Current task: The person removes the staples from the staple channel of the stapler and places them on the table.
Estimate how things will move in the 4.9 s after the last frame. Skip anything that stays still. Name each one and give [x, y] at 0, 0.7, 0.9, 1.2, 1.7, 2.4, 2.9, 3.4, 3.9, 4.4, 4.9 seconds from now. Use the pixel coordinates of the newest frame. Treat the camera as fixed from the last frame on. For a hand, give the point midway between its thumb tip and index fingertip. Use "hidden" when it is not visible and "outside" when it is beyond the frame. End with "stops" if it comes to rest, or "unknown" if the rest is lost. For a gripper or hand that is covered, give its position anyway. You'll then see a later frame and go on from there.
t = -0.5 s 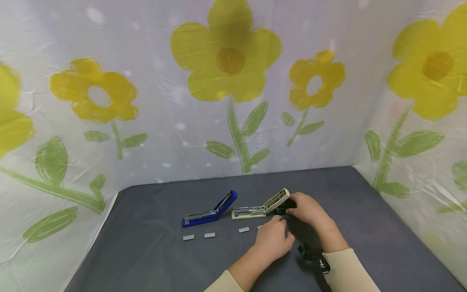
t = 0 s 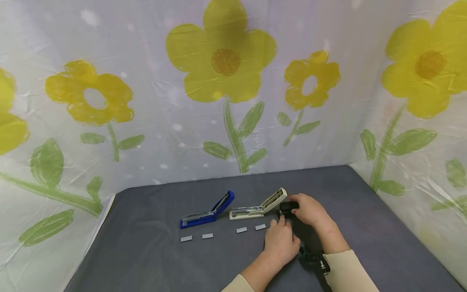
black stapler: [291, 207] [299, 205] [303, 205] [306, 205] [308, 205] [309, 204] [309, 202] [304, 204] stops
right hand: [285, 205] [290, 199] [297, 195] [304, 192] [313, 186] [331, 192] [325, 185] [299, 201] [296, 207] [295, 208] [293, 203]

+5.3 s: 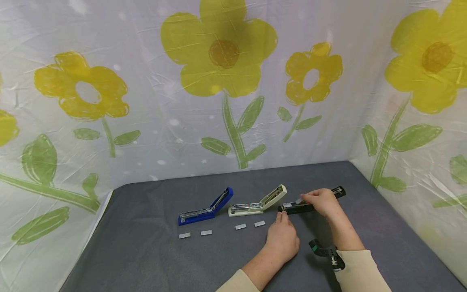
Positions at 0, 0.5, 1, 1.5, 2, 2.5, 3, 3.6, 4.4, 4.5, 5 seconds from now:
silver staple strip: [298, 201] [306, 206] [308, 218] stops
right hand: [298, 198] [306, 205] [308, 217] [311, 219] [313, 217] [304, 195] [291, 202] [290, 206] [285, 203] [284, 203] [290, 200]

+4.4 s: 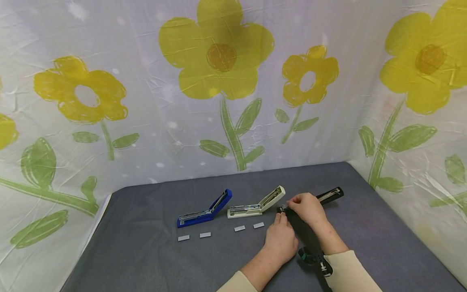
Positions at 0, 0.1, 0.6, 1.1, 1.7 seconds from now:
silver staple strip: [285, 206] [285, 205] [288, 203] [298, 206] [293, 220]
right hand: [284, 204] [283, 204] [288, 201] [299, 205] [294, 220]

